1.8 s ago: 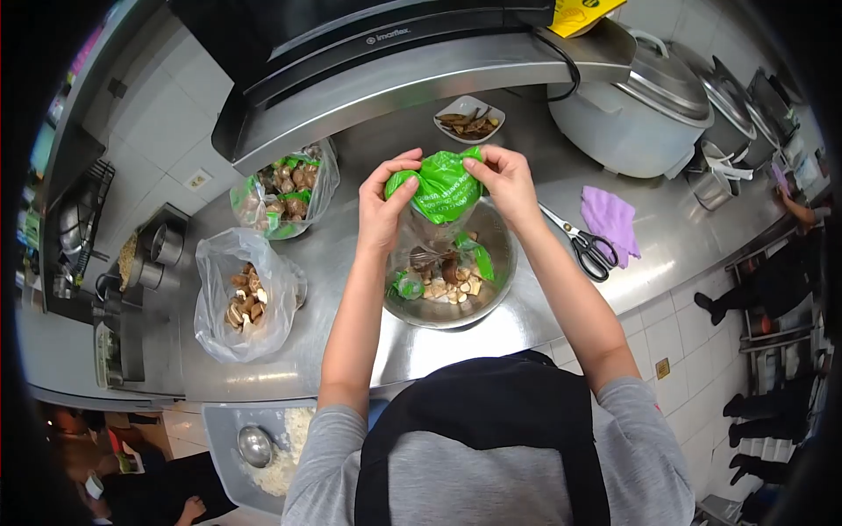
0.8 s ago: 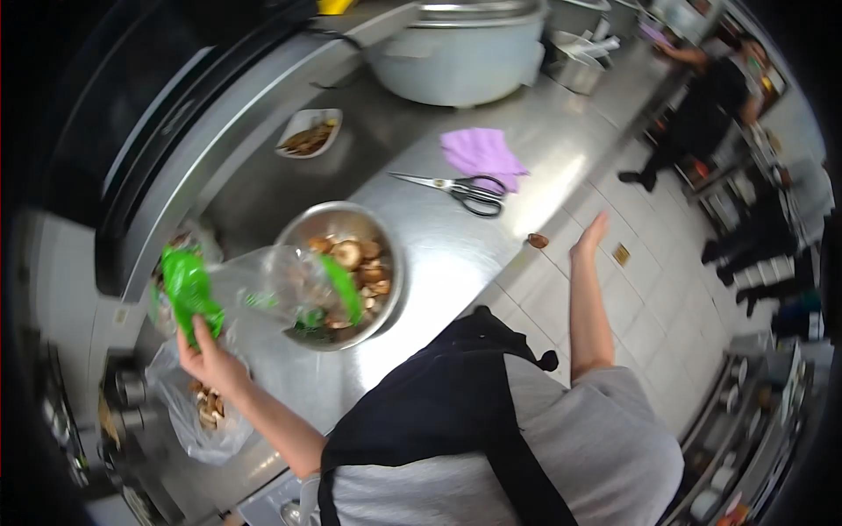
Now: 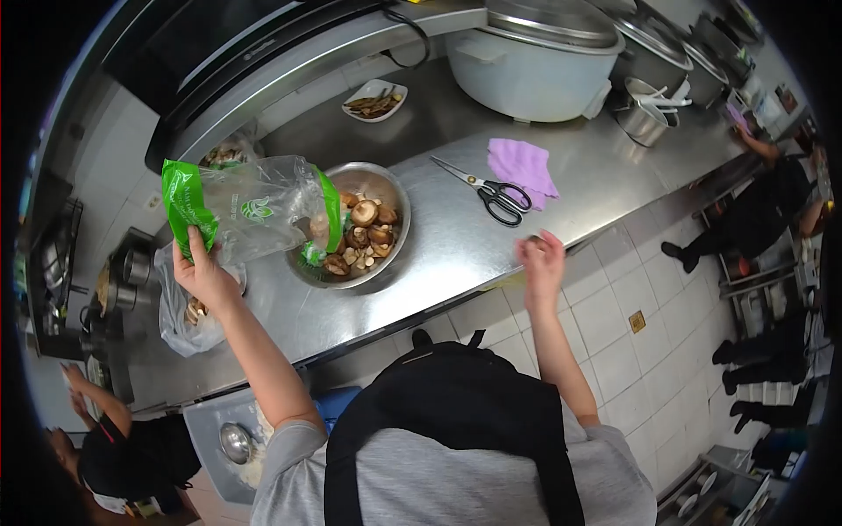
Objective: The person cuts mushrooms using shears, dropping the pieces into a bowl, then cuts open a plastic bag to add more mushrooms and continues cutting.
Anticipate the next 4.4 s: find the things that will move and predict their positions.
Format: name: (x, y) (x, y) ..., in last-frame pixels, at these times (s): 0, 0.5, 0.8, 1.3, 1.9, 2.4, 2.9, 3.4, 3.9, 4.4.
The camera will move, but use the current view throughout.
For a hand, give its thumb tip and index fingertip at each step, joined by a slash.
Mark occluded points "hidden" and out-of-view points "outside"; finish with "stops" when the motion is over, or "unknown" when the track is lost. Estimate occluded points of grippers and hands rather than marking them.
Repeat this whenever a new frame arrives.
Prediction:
green and clear plastic mushroom bag: (243, 208) (294, 190) (429, 208) (493, 269) (516, 282) (527, 265) (580, 347) (569, 367) (556, 373) (568, 368)
left hand: (191, 227)/(192, 219) (264, 217)/(257, 198) (378, 194)/(375, 159) (488, 280)/(491, 267) (482, 305)/(489, 301) (516, 270)/(519, 264) (586, 355)/(588, 337) (571, 366)/(572, 357) (569, 356)/(575, 349) (578, 363)/(584, 354)
right hand: (527, 246)/(540, 233) (355, 266)/(395, 145) (462, 258)/(470, 241) (521, 278)/(523, 269) (538, 292)/(545, 282) (513, 297)/(521, 302) (595, 337)/(585, 340) (584, 361)/(583, 341) (574, 360)/(578, 353) (584, 375)/(593, 372)

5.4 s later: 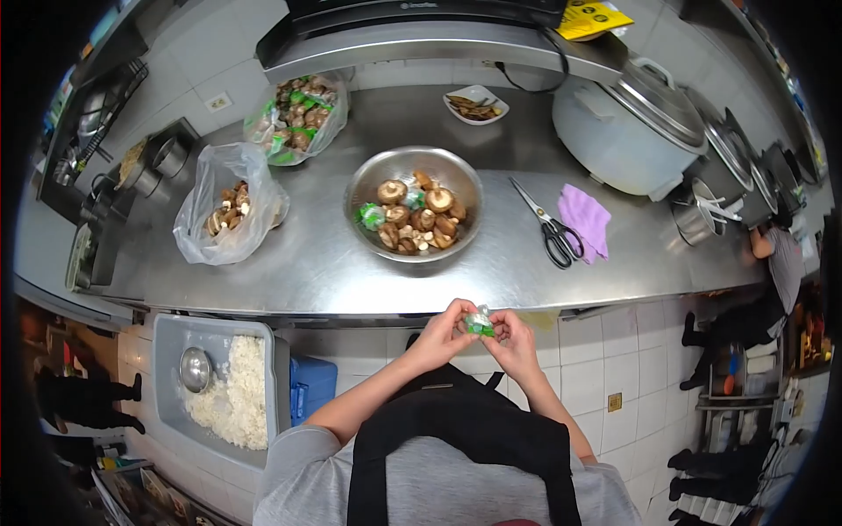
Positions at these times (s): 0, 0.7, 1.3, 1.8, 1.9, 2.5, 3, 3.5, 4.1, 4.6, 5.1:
green and clear plastic mushroom bag: (479, 322) (415, 180) stops
black-handled kitchen shears: (550, 227) (550, 227) (561, 255) (544, 260) (537, 266) (477, 247) (453, 252) (448, 262) stops
round steel colander bowl: (413, 204) (413, 204) (451, 211) stops
large shiitake mushroom with pale underside: (439, 199) (439, 199) (439, 199) (464, 183) (454, 170) (442, 171) (433, 200) (427, 201) (417, 200) (423, 201) (416, 196)
left hand: (476, 329)/(474, 306) (386, 165)/(385, 144) (416, 173)/(412, 149) (468, 189)/(475, 166) (457, 173)/(470, 159) (431, 147)/(457, 146) (432, 180)/(451, 180) (426, 179)/(444, 176) (422, 189)/(430, 174) (423, 185)/(431, 173) (414, 198)/(422, 167)
right hand: (486, 333)/(494, 319) (567, 248)/(576, 226) (563, 267)/(575, 243) (520, 282)/(536, 256) (511, 287)/(536, 260) (466, 281)/(502, 245) (462, 297)/(487, 271) (455, 304)/(469, 293) (456, 299)/(466, 285) (454, 301)/(471, 272) (449, 299)/(467, 271)

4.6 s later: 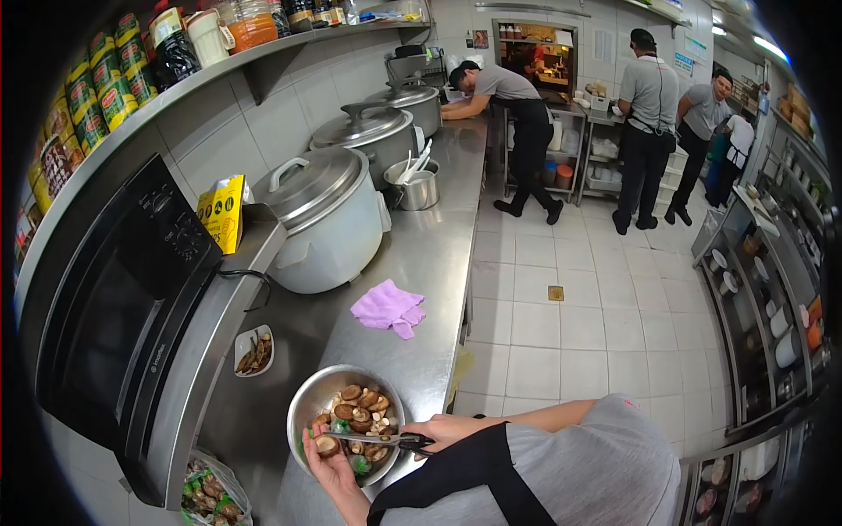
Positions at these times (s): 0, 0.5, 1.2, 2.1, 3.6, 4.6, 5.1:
black-handled kitchen shears: (387, 439) (384, 443) (391, 423) (391, 423) (388, 434) (475, 408) (451, 416)
large shiitake mushroom with pale underside: (326, 444) (319, 448) (304, 406) (335, 404) (320, 442) (378, 374) (364, 398)
left hand: (313, 441)/(303, 428) (321, 452)/(296, 433) (305, 420)/(288, 408) (346, 416)/(316, 405) (302, 437)/(303, 420) (330, 399)/(350, 357) (316, 428)/(330, 382)
right hand: (422, 452)/(401, 431) (419, 456)/(399, 434) (413, 455)/(398, 423) (411, 448)/(397, 420) (416, 457)/(405, 435) (507, 428)/(480, 405) (476, 415)/(461, 419)

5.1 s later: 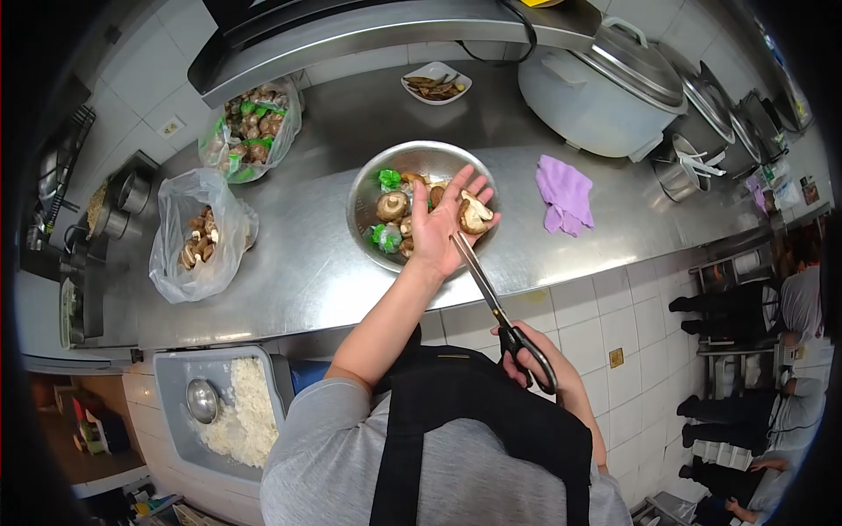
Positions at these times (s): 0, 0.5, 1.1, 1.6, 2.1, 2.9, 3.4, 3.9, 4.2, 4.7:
black-handled kitchen shears: (501, 320) (507, 277) (500, 296) (501, 322) (496, 313) (506, 298) (506, 281) (501, 238) (459, 243) (454, 251)
large shiitake mushroom with pale underside: (475, 214) (445, 213) (404, 189) (413, 203) (337, 243) hidden hidden hidden hidden hidden
brown shiitake mushroom: hidden hidden hidden hidden hidden hidden (439, 187) (362, 183) (411, 177) (403, 167)
left hand: (413, 179)/(472, 169) (426, 183)/(462, 188) (389, 163)/(420, 156) (395, 181)/(423, 171) (303, 233)/(327, 216) (370, 178)/(376, 162) (439, 194)/(448, 181) (372, 200)/(384, 170) (405, 185)/(413, 165) (393, 170)/(403, 159)
right hand: (516, 349)/(498, 330) (494, 294)/(502, 267) (502, 344)/(521, 316) (506, 367)/(522, 336) (487, 351)/(505, 320) (488, 315)/(507, 288) (477, 318)/(516, 290) (499, 283)/(521, 251) (450, 291)/(480, 260) (443, 298)/(474, 265)

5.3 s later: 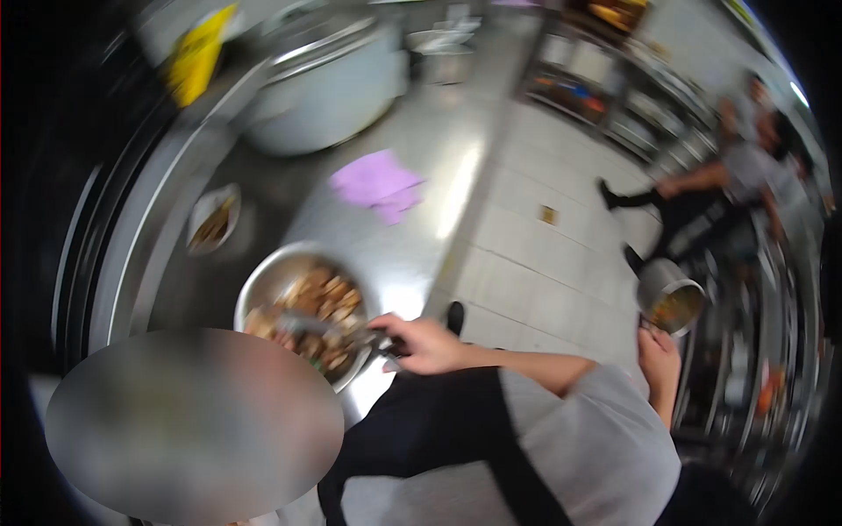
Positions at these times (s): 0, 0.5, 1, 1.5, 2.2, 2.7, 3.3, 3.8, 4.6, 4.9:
black-handled kitchen shears: (358, 335) (360, 338) (362, 338) (369, 346) (352, 351) (370, 341) (546, 300) (494, 279) (361, 345) (361, 344)
brown shiitake mushroom: (262, 322) (267, 330) (282, 333) (277, 333) (217, 507) hidden hidden hidden hidden hidden
brown shiitake mushroom: hidden hidden hidden hidden hidden hidden hidden (334, 299) (278, 329) (272, 327)
left hand: (269, 342)/(248, 325) (274, 340)/(256, 326) (286, 341)/(277, 332) (274, 344)/(265, 332) (204, 499)/(198, 503) (181, 458)/(169, 454) (359, 331)/(348, 287) (344, 312)/(336, 285) (284, 329)/(262, 322) (278, 327)/(258, 325)
right hand: (384, 371)/(372, 324) (389, 373)/(380, 326) (405, 360)/(378, 321) (387, 376)/(376, 348) (380, 380)/(371, 350) (399, 374)/(388, 335) (550, 326)/(539, 307) (503, 314)/(492, 289) (383, 378)/(364, 345) (386, 373)/(375, 350)

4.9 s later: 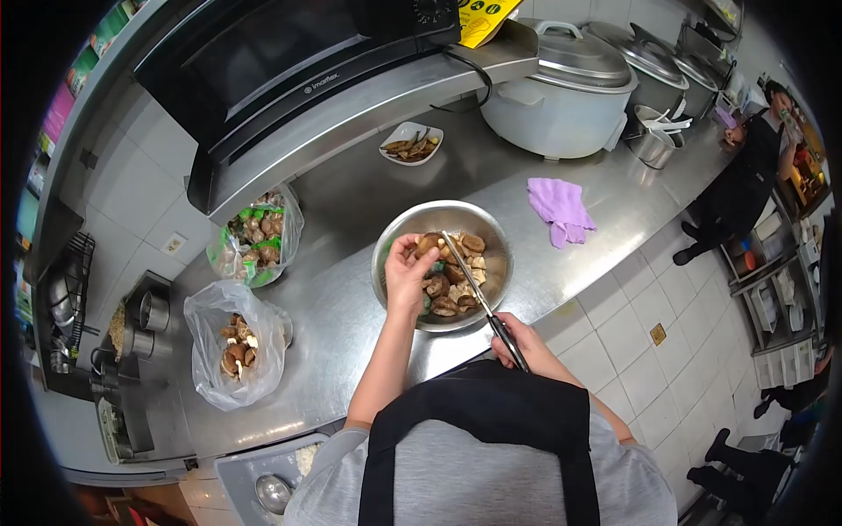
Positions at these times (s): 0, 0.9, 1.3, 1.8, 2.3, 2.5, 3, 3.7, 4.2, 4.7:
black-handled kitchen shears: (485, 308) (517, 293) (521, 287) (492, 302) (500, 298) (502, 296) (508, 300) (504, 303) (518, 277) (511, 301)
brown shiitake mushroom: (430, 246) (448, 238) (456, 247) (427, 254) (446, 226) (465, 237) (467, 238) (382, 271) hidden hidden
left hand: (436, 249)/(420, 237) (439, 231)/(448, 208) (445, 226)/(465, 212) (422, 251)/(426, 227) (429, 228)/(429, 216) (452, 239)/(447, 228) (451, 242)/(447, 231) (353, 256)/(375, 245) (270, 302)/(251, 293) (420, 282)/(416, 257)
right hand: (489, 341)/(489, 320) (528, 339)/(543, 288) (542, 326)/(550, 275) (504, 324)/(499, 302) (504, 338)/(502, 301) (505, 337)/(505, 296) (508, 327)/(509, 295) (509, 327)/(500, 314) (525, 300)/(514, 287) (515, 331)/(515, 307)

